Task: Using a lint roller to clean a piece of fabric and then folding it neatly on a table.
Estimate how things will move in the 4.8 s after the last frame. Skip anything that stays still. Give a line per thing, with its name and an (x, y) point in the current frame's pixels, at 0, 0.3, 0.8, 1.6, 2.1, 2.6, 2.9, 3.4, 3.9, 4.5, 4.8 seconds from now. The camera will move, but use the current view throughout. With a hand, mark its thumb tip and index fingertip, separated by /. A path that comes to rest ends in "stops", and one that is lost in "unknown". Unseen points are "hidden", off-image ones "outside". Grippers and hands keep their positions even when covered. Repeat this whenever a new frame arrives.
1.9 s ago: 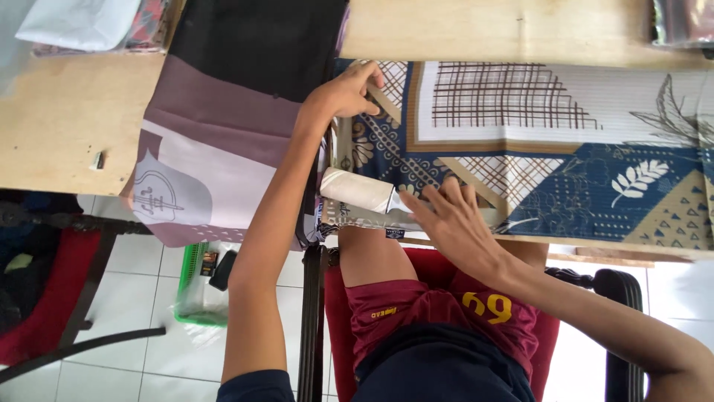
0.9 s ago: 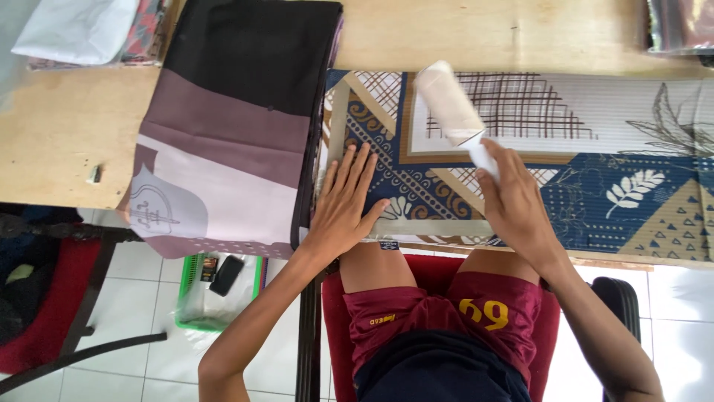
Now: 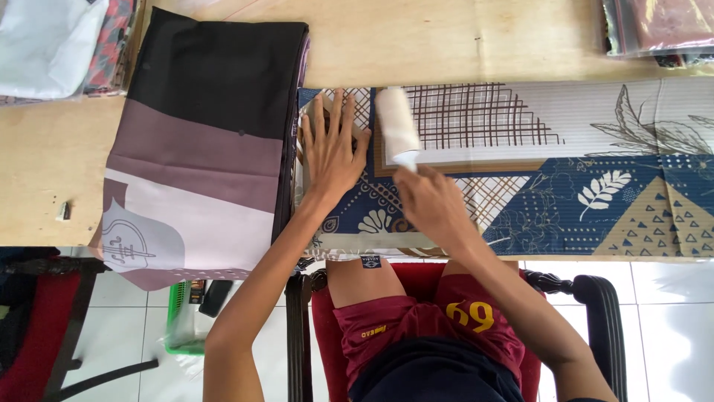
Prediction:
lint roller with white handle: (400, 136) (468, 122) (432, 117) (446, 169) (381, 205) (379, 210) (431, 213) (442, 233) (427, 226) (428, 240) (524, 235)
left hand: (368, 130)/(354, 95) (368, 131)/(355, 95) (362, 129)/(354, 95) (361, 128)/(354, 94) (357, 128)/(355, 96) (354, 124)/(350, 92) (357, 127)/(351, 96) (410, 219)/(407, 177) (385, 218)/(386, 180) (396, 219)/(388, 179) (396, 220)/(388, 181)
right hand: (404, 184)/(398, 190) (459, 170)/(449, 171) (429, 162)/(423, 167) (438, 219)/(427, 219) (380, 258)/(368, 255) (383, 267)/(368, 264) (428, 264)/(416, 254) (440, 287)/(426, 290) (425, 277)/(416, 280) (429, 287)/(423, 294) (518, 287)/(503, 285)

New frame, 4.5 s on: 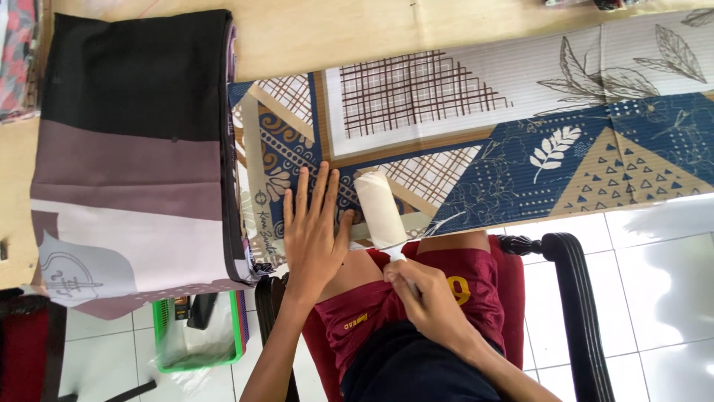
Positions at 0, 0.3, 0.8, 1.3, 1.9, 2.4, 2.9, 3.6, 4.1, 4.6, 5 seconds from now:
lint roller with white handle: (386, 227) (484, 206) (443, 214) (481, 210) (539, 201) (577, 197) (542, 207) (454, 209) (577, 189) (468, 113) (444, 106)
left hand: (351, 210)/(336, 169) (351, 211)/(336, 171) (353, 213)/(338, 171) (352, 214)/(337, 172) (353, 215)/(338, 173) (353, 215)/(337, 173) (350, 215)/(335, 173) (395, 181)/(384, 140) (412, 178)/(401, 133) (412, 103)/(414, 67) (417, 106)/(406, 68)
right hand: (392, 275)/(387, 282) (483, 259)/(469, 260) (456, 266)/(441, 269) (493, 269)/(471, 265) (532, 258)/(508, 258) (576, 237)/(554, 242) (552, 254)/(528, 255) (468, 257)/(476, 242) (569, 233)/(584, 224) (466, 165)/(475, 148) (452, 152)/(456, 139)

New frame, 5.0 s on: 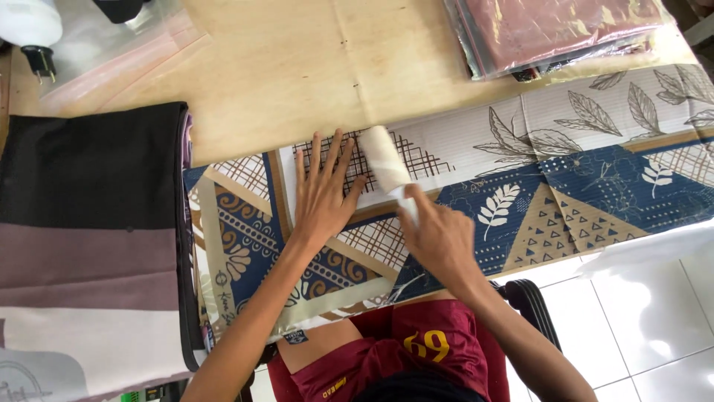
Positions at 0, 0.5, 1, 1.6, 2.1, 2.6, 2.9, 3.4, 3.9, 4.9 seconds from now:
lint roller with white handle: (392, 172) (518, 144) (474, 138) (400, 203) (519, 179) (487, 209) (500, 226) (548, 242) (445, 256) (567, 231)
right hand: (404, 214)/(406, 201) (515, 182)/(523, 175) (474, 180)/(482, 162) (411, 247)/(416, 231) (517, 215)/(529, 207) (488, 250)/(503, 235) (500, 276)/(514, 263) (541, 283)/(556, 274) (457, 296)/(461, 280) (565, 273)/(579, 267)

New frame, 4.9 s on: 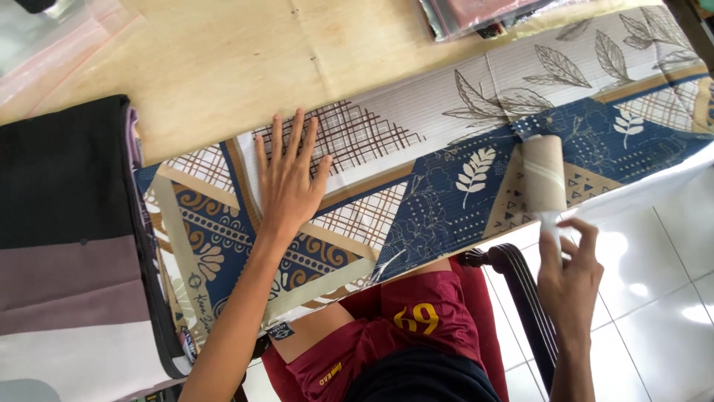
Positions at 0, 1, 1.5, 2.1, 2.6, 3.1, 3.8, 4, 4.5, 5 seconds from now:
lint roller with white handle: (546, 192) (525, 207) (501, 207) (454, 222) (437, 234) (539, 196) (540, 198) (453, 227) (528, 202) (407, 249)
left hand: (331, 157)/(314, 116) (385, 245)/(362, 196) (386, 247)/(363, 198) (385, 247)/(362, 196) (384, 246)/(361, 196) (384, 246)/(359, 197) (374, 241)/(357, 197) (372, 239)/(357, 196) (367, 238)/(357, 197) (353, 235)/(340, 195)
right hand: (545, 234)/(559, 227) (525, 247)/(534, 237) (502, 248)/(509, 230) (473, 263)/(477, 245) (456, 286)/(462, 263) (537, 247)/(550, 236) (537, 248)/(549, 235) (464, 284)/(478, 261) (527, 254)/(539, 239) (423, 309)/(412, 295)

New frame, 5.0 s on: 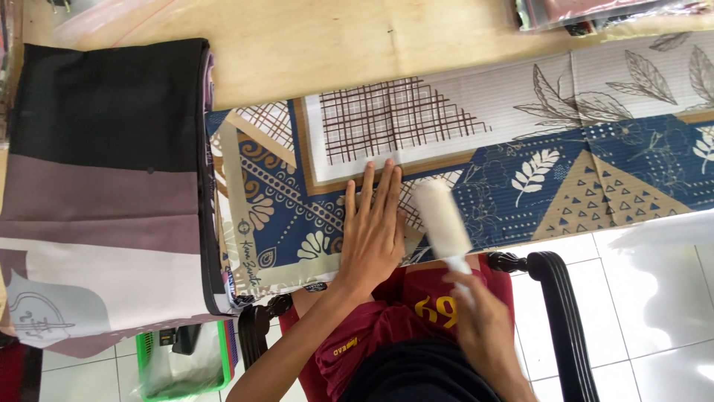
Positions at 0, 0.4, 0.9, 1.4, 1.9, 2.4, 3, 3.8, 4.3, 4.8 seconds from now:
lint roller with white handle: (448, 236) (603, 210) (427, 129) (327, 150) (341, 281) (335, 330) (321, 261) (358, 247) (469, 233) (464, 226)
left hand: (401, 210)/(398, 168) (406, 210)/(400, 167) (391, 269)/(400, 242) (257, 135)/(255, 126) (263, 134)/(260, 134) (268, 136)/(260, 136) (279, 215)/(283, 190) (322, 221)/(317, 194) (329, 222)/(327, 193) (328, 221)/(325, 191)
right hand: (456, 297)/(446, 281) (583, 267)/(586, 249) (446, 185)/(452, 155) (366, 162)/(355, 145) (384, 277)/(362, 260) (380, 332)/(362, 311) (322, 316)/(322, 317) (373, 296)/(356, 300) (467, 282)/(449, 282) (467, 274)/(454, 275)

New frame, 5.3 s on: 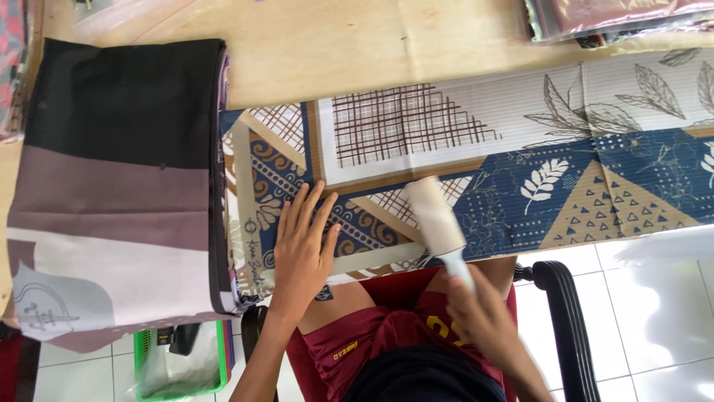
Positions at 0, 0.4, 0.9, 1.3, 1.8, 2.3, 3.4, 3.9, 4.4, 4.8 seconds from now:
lint roller with white handle: (442, 232) (570, 217) (580, 214) (453, 245) (570, 226) (600, 220) (463, 165) (426, 147) (571, 112) (473, 129)
left hand: (337, 225)/(336, 195) (339, 227)/(339, 194) (337, 226)/(337, 194) (337, 227)/(338, 196) (338, 228)/(337, 197) (336, 228)/(335, 196) (356, 215)/(346, 176) (406, 155)/(394, 112) stops
right hand: (456, 280)/(439, 282) (562, 263)/(549, 274) (576, 263)/(590, 259) (468, 301)/(472, 281) (563, 283)/(582, 274) (594, 272)/(612, 262) (474, 222)/(480, 203) (434, 196)/(435, 180) (563, 155)/(575, 147) (476, 178)/(485, 163)

